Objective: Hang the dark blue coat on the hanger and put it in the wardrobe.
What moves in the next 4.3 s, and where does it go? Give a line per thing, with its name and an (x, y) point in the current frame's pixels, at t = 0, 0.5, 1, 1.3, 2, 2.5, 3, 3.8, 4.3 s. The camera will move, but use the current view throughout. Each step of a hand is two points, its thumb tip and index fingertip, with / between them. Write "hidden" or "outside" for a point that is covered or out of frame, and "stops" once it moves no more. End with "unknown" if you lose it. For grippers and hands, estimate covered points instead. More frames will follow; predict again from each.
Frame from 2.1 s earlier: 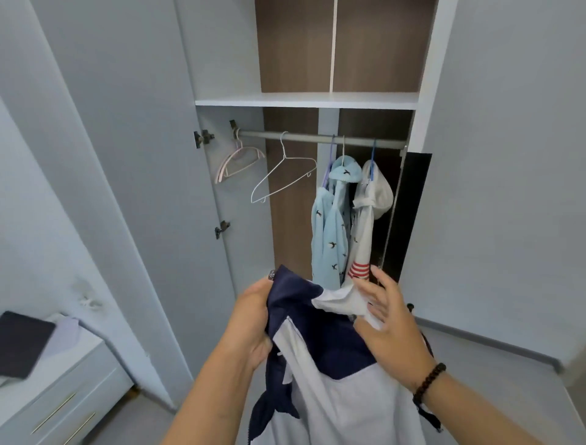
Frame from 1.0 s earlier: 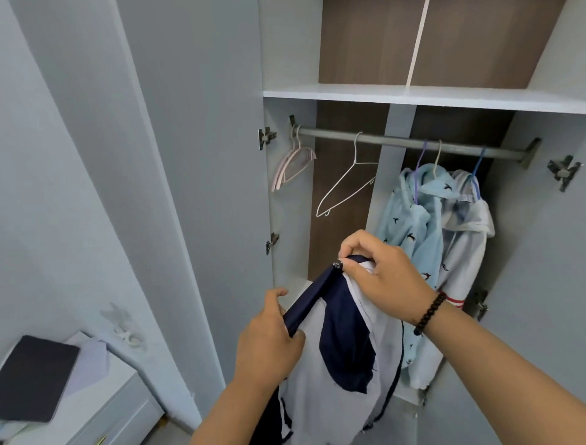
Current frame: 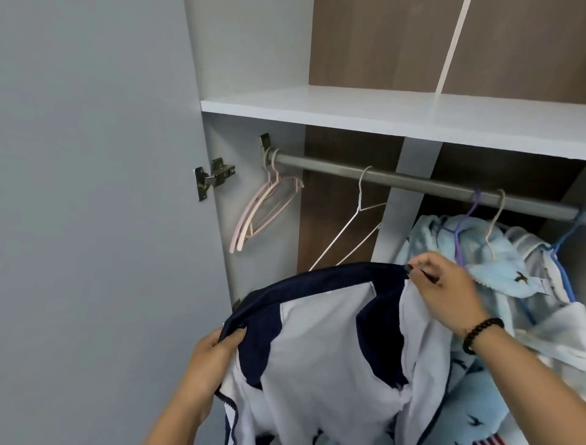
navy and white jacket: (330, 358) (259, 282) (243, 269) (270, 279) (312, 354) (261, 401) outside outside outside
white wire hanger: (357, 223) (349, 234) (359, 237) (368, 257) (410, 331) (429, 418) outside outside outside
left hand: (246, 332)/(255, 335) (265, 242)/(273, 241) (248, 227)/(256, 226) (277, 232)/(282, 233) (290, 252)/(289, 264) (272, 290)/(268, 306) (258, 438)/outside outside outside
right hand: (410, 271)/(405, 270) (338, 227)/(344, 232) (355, 210)/(346, 209) (365, 219)/(361, 221) (418, 323)/(411, 312) (426, 395)/(416, 416) outside outside outside

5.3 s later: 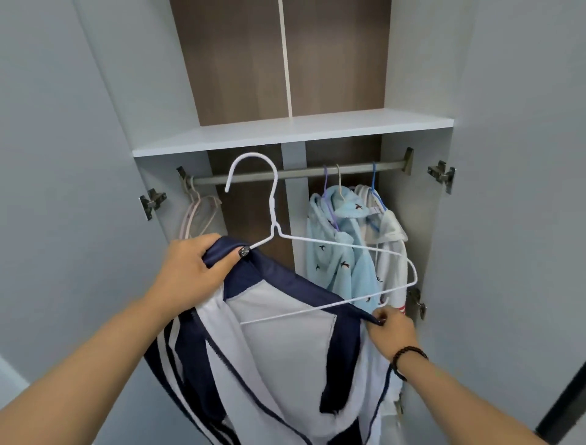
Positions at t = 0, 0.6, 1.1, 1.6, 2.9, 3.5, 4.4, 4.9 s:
navy and white jacket: (279, 353) (273, 343) (264, 310) (222, 310) (245, 267) (289, 239) (312, 249) (317, 248)
white wire hanger: (279, 257) (260, 275) (254, 229) (231, 234) (255, 225) (299, 193) (304, 196) (304, 198)
left hand: (239, 248)/(235, 255) (217, 275)/(204, 287) (225, 249)/(207, 270) (198, 248)/(180, 265) (233, 229)/(220, 235) (261, 213)/(261, 204) (276, 251)/(277, 248) (276, 253)/(271, 250)
right hand: (369, 321)/(371, 325) (373, 252)/(363, 246) (286, 269)/(298, 229) (237, 243)/(256, 220) (271, 228)/(268, 231) (309, 196)/(311, 206) (314, 201)/(311, 207) (303, 260)/(296, 258)

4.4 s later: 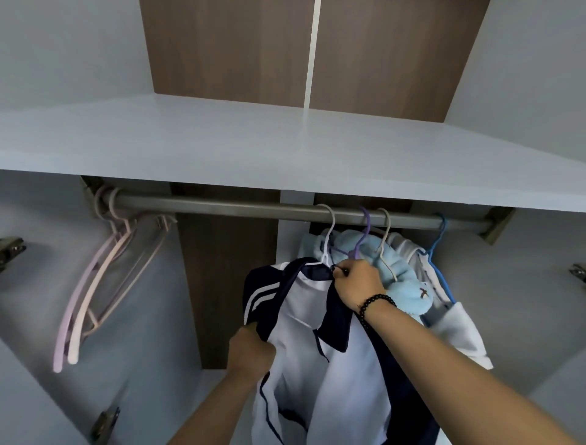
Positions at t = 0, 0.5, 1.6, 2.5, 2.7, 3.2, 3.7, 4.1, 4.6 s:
navy and white jacket: (330, 367) (336, 361) (328, 377) outside outside outside outside outside hidden
left hand: (259, 347)/(263, 348) (260, 359)/(252, 350) (235, 441)/outside outside outside outside outside unknown
right hand: (339, 270)/(333, 281) (309, 385)/(296, 379) (324, 409)/(322, 410) outside outside outside outside unknown

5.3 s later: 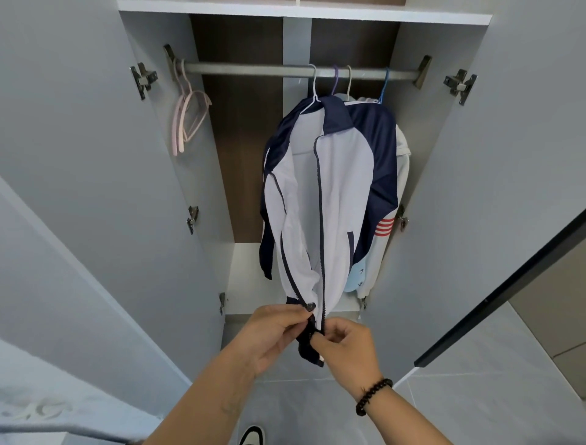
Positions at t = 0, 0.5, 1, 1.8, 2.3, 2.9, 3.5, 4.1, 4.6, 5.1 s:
navy and white jacket: (322, 211) (318, 211) (322, 211) (322, 214) (328, 210) (329, 207) (333, 208) (321, 205) (311, 207) (300, 198)
left hand: (312, 314)/(315, 313) (310, 335)/(310, 342) (321, 336)/(325, 334) (312, 335)/(316, 321) (323, 326)/(321, 312) (316, 324)/(315, 312) (324, 331)/(321, 318) (300, 325)/(302, 315) (285, 325)/(285, 320) (264, 316)/(263, 316)
right hand: (311, 336)/(328, 350) (310, 339)/(312, 351) (333, 338)/(324, 334) (323, 366)/(322, 363) (326, 350)/(324, 339) (315, 347)/(315, 336) (326, 335)/(328, 327) (309, 328)/(297, 345) (301, 315)/(296, 324) (303, 263)/(300, 266)

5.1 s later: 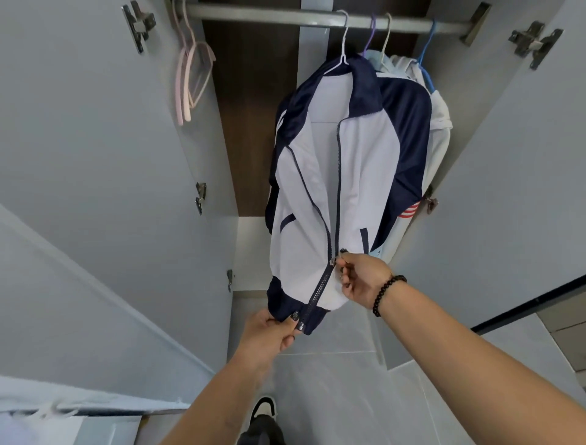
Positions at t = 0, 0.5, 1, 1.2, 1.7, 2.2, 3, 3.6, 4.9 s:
navy and white jacket: (339, 184) (336, 175) (344, 165) (341, 167) (345, 166) (339, 157) (340, 173) (326, 172) (317, 171)
left hand: (298, 318)/(297, 318) (268, 282)/(264, 281) (312, 217)/(309, 213) (318, 216)/(316, 218) (299, 219)/(294, 220) (291, 167)/(288, 164) (272, 189)/(260, 185) (275, 175)/(280, 172) (348, 106)/(340, 91)
right hand: (339, 259)/(339, 264) (315, 215)/(316, 220) (320, 207)/(327, 202) (328, 198)/(336, 196) (319, 169)/(323, 168) (293, 155)/(297, 156) (306, 120)/(306, 116) (309, 121)/(303, 123) (353, 159)/(348, 164)

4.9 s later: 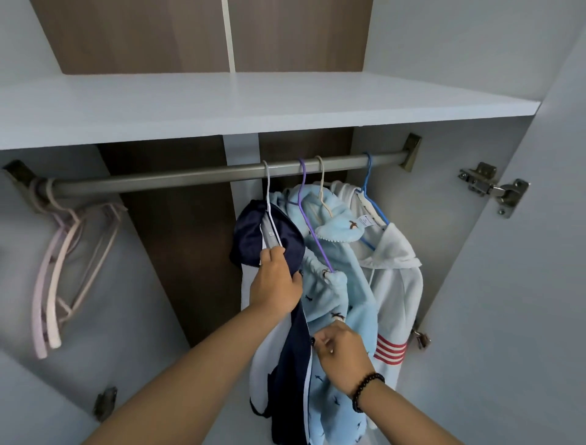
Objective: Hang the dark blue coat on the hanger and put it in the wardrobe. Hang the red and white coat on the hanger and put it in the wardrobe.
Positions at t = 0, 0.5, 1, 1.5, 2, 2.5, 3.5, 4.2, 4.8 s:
left hand: (297, 269)/(283, 249) (320, 339)/(319, 319) (380, 441)/(379, 417) outside unknown
right hand: (319, 338)/(314, 347) (368, 365)/(358, 360) outside outside unknown

